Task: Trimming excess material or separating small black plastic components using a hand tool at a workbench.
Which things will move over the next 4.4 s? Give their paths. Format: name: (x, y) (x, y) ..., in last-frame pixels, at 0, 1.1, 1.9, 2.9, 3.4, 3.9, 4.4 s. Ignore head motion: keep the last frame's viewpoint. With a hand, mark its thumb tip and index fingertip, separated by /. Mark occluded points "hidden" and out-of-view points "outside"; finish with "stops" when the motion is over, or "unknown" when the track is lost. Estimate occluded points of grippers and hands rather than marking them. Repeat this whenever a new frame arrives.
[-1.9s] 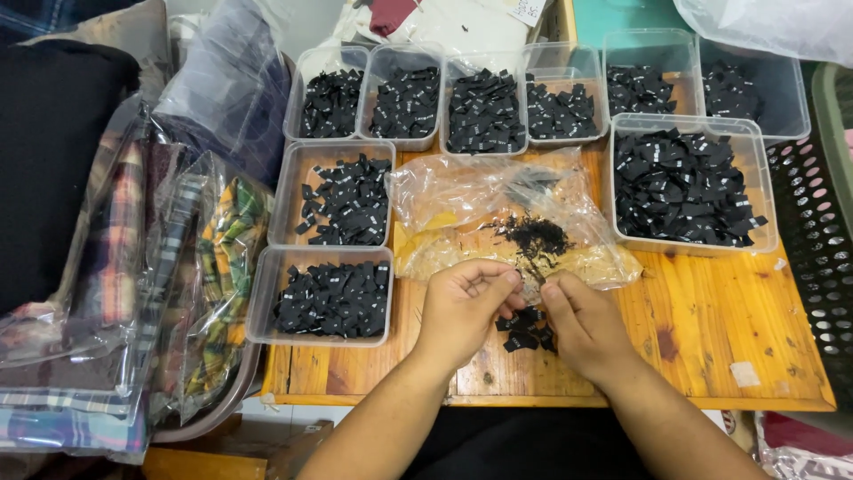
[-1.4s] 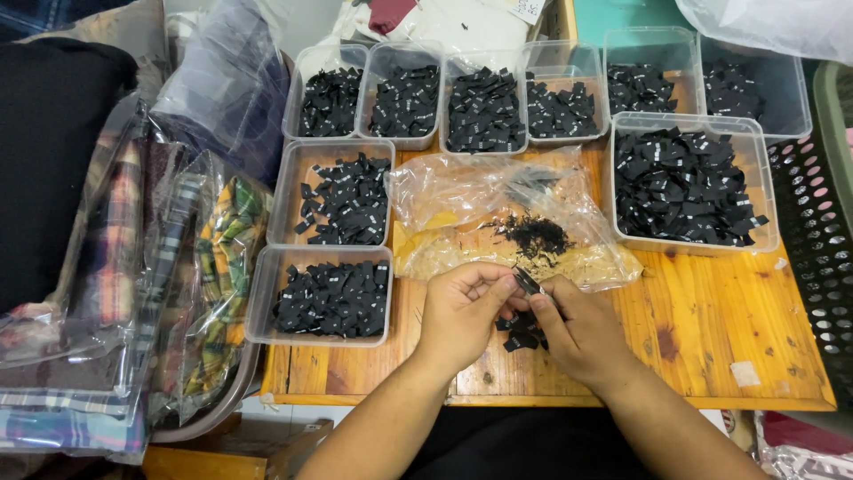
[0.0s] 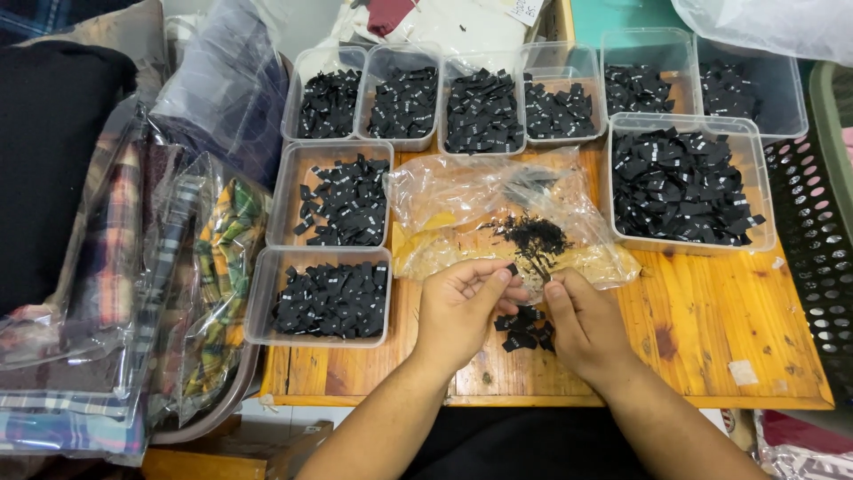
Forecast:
black thread snips: (544, 273) (558, 280) (549, 280) (544, 293) (543, 298) (543, 299) (591, 274)
small black fabric label: (512, 269) (505, 268) (480, 278) (484, 97) hidden hidden hidden
left hand: (504, 274)/(512, 265) (497, 284)/(505, 261) (469, 299)/(483, 270) (487, 108)/(482, 95) (491, 117)/(474, 141) (483, 102)/(486, 119) (519, 302)/(552, 271)
right hand: (557, 281)/(543, 303) (541, 282)/(558, 257) (533, 281)/(552, 237) (525, 304)/(535, 263) (526, 310)/(540, 266) (527, 308)/(540, 269) (603, 290)/(578, 266)

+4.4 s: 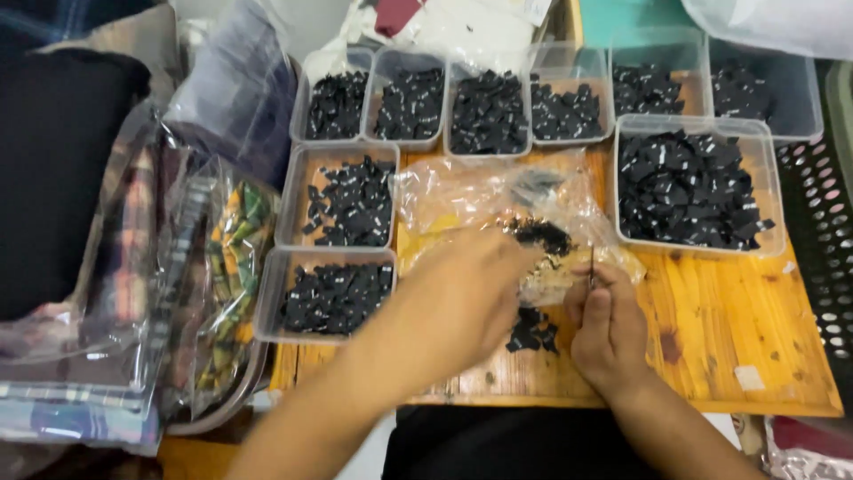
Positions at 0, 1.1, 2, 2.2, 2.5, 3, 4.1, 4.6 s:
black thread snips: (592, 273) (579, 275) (562, 308) (550, 309) (553, 305) (579, 289) (542, 291) (537, 297)
small black fabric label: hidden (508, 322) (508, 317) (500, 311) (511, 314) (503, 321) (527, 285) (525, 286)
left hand: (516, 301)/(550, 271) (506, 328)/(513, 312) (501, 323)/(498, 309) (495, 318)/(490, 304) (499, 317)/(496, 305) (519, 322)/(512, 301) (522, 287)/(526, 281) (521, 290)/(527, 286)
right hand: (603, 290)/(579, 265) (581, 293)/(566, 264) (530, 316)/(529, 296) (523, 322)/(523, 305) (527, 312)/(529, 304) (545, 298)/(546, 296) (548, 306)/(538, 313) (542, 306)/(534, 317)

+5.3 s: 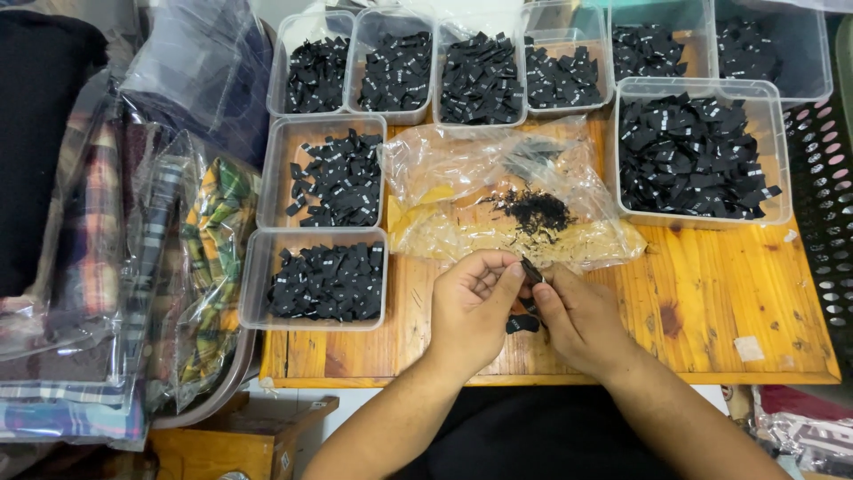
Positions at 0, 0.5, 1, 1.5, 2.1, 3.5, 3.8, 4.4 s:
black thread snips: (534, 275) (533, 273) (532, 274) (534, 273) (534, 268) (579, 285) (567, 285) (583, 271)
small black fabric label: (522, 264) (522, 262) (521, 262) (522, 262) (524, 259) (523, 272) (525, 272) (539, 276)
left hand: (518, 268)/(524, 264) (517, 265)/(523, 263) (516, 266)/(521, 264) (518, 268)/(523, 266) (518, 266)/(524, 263) (520, 276)/(516, 239) (519, 277)/(516, 241) (535, 283)/(536, 260)
right hand: (541, 282)/(534, 297) (539, 282)/(533, 298) (538, 281)/(533, 298) (540, 280)/(532, 297) (546, 273)/(538, 290) (549, 284)/(543, 272) (543, 290)/(534, 281) (549, 278)/(546, 275)

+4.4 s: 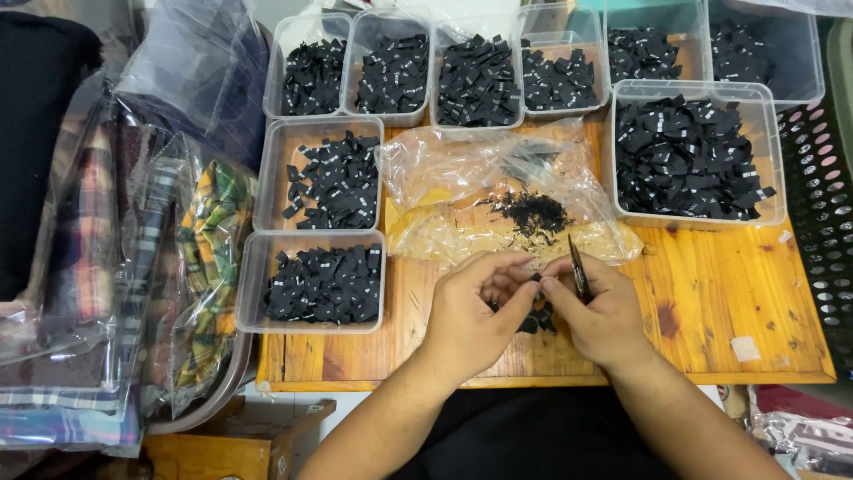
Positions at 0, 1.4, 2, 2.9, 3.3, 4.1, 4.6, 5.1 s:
black thread snips: (580, 272) (532, 280) (529, 278) (562, 264) (567, 270) (568, 268) (570, 265) (577, 274)
small black fabric label: (536, 277) (520, 273) (518, 270) (509, 260) (511, 264) (503, 254) hidden hidden
left hand: (533, 284)/(533, 261) (516, 277)/(524, 273) (512, 276)/(521, 275) (482, 265)/(512, 253) (480, 269)/(513, 257) (496, 259)/(504, 246) (458, 97)/(462, 81) (539, 213)/(540, 196)
right hand: (546, 280)/(543, 276) (541, 287)/(536, 303) (537, 288)/(536, 303) (581, 268)/(550, 291) (591, 273)/(551, 284) (589, 274)/(548, 281) (588, 279)/(548, 281) (593, 284)/(561, 272)

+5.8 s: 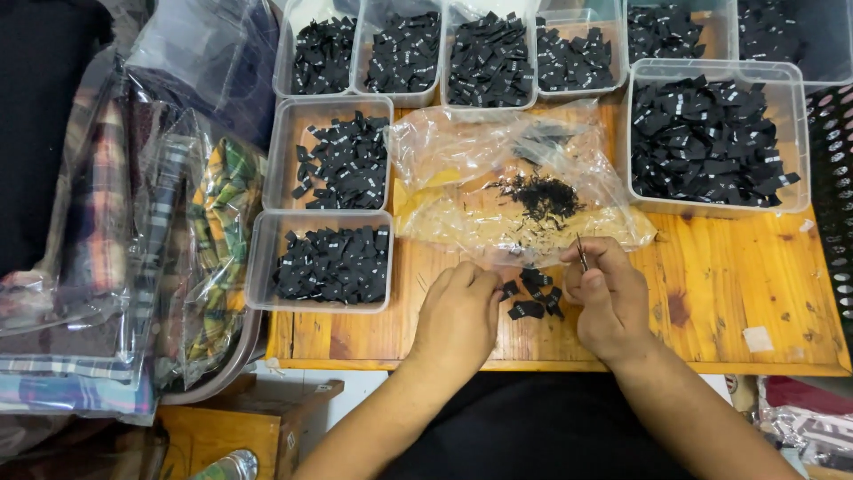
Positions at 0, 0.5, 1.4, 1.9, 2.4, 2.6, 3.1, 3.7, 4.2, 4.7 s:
black thread snips: (582, 259) (571, 266) (564, 258) (542, 265) (540, 264) (540, 265) (538, 266) (538, 264) (536, 259) (567, 250)
small black fabric label: (508, 289) (529, 276) (537, 255) (531, 254) (531, 254) (531, 254) (529, 255) (530, 253) (527, 250) (525, 243)
left hand: (498, 293)/(498, 286) (516, 286)/(514, 284) (530, 260)/(537, 253) (526, 261)/(533, 254) (526, 261)/(534, 256) (524, 262)/(532, 257) (524, 261)/(531, 256) (527, 260)/(533, 258) (522, 254)/(528, 253) (522, 249)/(530, 232)
right hand: (596, 269)/(563, 260) (544, 278)/(545, 267) (577, 266)/(546, 280) (549, 273)/(540, 283) (548, 271)/(538, 284) (549, 273)/(541, 286) (547, 276)/(546, 290) (550, 274)/(547, 289) (548, 264)/(546, 284) (578, 260)/(552, 269)

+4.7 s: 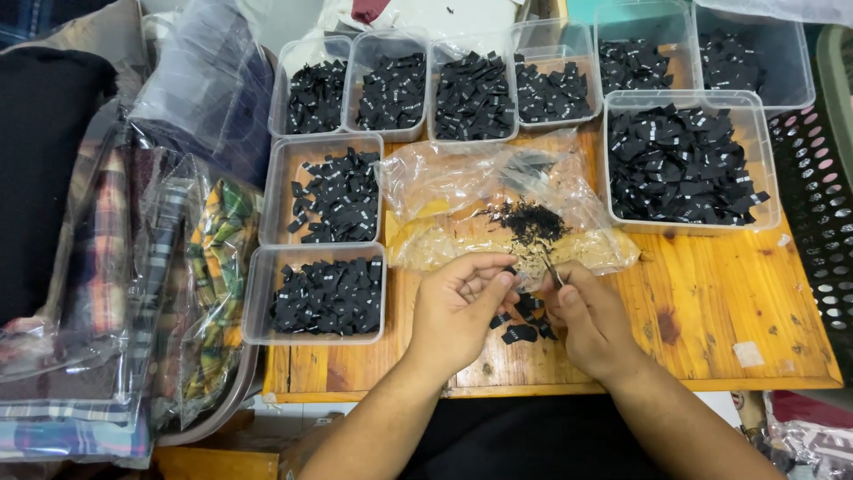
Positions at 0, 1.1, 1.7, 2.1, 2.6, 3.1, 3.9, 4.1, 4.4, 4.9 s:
black thread snips: (553, 275) (574, 281) (567, 282) (566, 285) (573, 279) (573, 283) (528, 283) stops
small black fabric label: (510, 271) (531, 280) (525, 285) (530, 286) (527, 276) (535, 283) (513, 272) stops
left hand: (508, 277)/(515, 260) (526, 282)/(520, 262) (497, 258)/(500, 251) (525, 288)/(531, 267) (523, 283)/(521, 269) (529, 288)/(532, 273) (508, 275)/(511, 269) (509, 277)/(513, 271) stops
right hand: (563, 285)/(540, 294) (542, 287)/(541, 283) (539, 291)/(539, 289) (540, 292)/(540, 289) (540, 288)/(540, 280) (543, 288)/(541, 285) (536, 297)/(531, 303) stops

